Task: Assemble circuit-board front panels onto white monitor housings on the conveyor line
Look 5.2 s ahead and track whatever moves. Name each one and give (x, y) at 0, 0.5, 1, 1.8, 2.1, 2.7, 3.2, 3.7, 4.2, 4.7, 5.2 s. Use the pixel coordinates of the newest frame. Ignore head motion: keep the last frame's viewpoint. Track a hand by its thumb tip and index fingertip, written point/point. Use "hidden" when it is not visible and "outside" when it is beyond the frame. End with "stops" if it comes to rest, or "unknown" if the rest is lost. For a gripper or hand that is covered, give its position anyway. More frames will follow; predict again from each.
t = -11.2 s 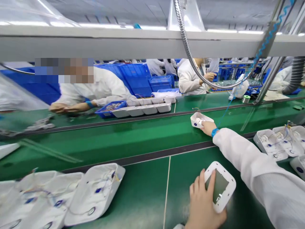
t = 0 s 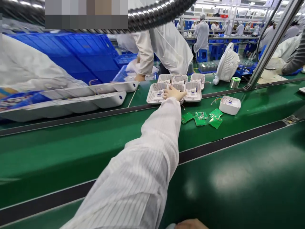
white housing with wires: (230, 105) (230, 105) (220, 111) (268, 187) stops
left hand: (187, 94)/(171, 87) outside/(161, 182) outside outside outside/(156, 222) outside/(168, 210) outside/(181, 197) outside/(186, 228) outside outside outside

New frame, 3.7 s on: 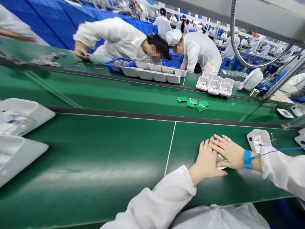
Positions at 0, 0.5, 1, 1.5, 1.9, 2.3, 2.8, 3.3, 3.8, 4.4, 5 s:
white monitor with display panel: (219, 159) (207, 148) (204, 143) (204, 145) (225, 139) (234, 143) (232, 123) (214, 96) (218, 92) stops
white housing with wires: (259, 139) (259, 139) (259, 139) (259, 139) (259, 139) (259, 139) (259, 139) (259, 139) (260, 144) (218, 155) (220, 154)
front panel with circuit board: (285, 113) (285, 113) (285, 113) (285, 113) (285, 113) (285, 113) (285, 113) (285, 113) (285, 113) (285, 113) (245, 108)
left hand: (227, 175)/(219, 143) (227, 173)/(219, 146) (228, 176)/(223, 144) (227, 173)/(223, 145) (224, 168)/(223, 143) (221, 163)/(220, 145) (201, 134)/(206, 139) (207, 137)/(206, 134) (218, 151)/(219, 151) (206, 145)/(210, 144) (202, 132)/(204, 133)
right hand: (216, 167)/(208, 145) (215, 166)/(207, 145) (210, 156)/(203, 137) (211, 149)/(204, 134) (228, 148)/(227, 138) (231, 164)/(231, 141) (219, 154)/(218, 139) (211, 106)/(207, 112) (256, 133)/(252, 132) (235, 118)/(235, 119) (251, 104)/(255, 103)

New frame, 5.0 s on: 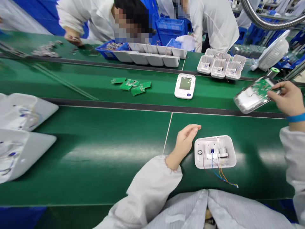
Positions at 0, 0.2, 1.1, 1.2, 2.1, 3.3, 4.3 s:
white housing with wires: (215, 152) (215, 152) (215, 152) (215, 152) (215, 152) (215, 152) (223, 159)
front panel with circuit board: (256, 95) (205, 154) (179, 151) (181, 151) (185, 154) (193, 156) hidden
right hand: (265, 91)/(270, 90) (225, 135)/(229, 127) (216, 164)/(214, 165) (215, 164)/(212, 164) (214, 167)/(210, 169) (194, 165)/(197, 170) (218, 168)/(221, 152)

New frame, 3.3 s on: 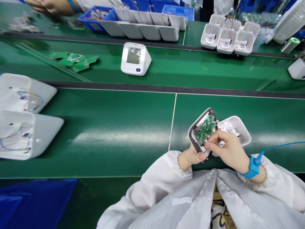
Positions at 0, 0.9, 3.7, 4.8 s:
white housing with wires: (234, 132) (234, 137) (225, 138) (225, 138)
front panel with circuit board: (203, 132) hidden (211, 132) (204, 122)
right hand: (204, 142)/(207, 146) (229, 144)/(232, 130) (218, 133)/(224, 107) (213, 121)/(216, 124)

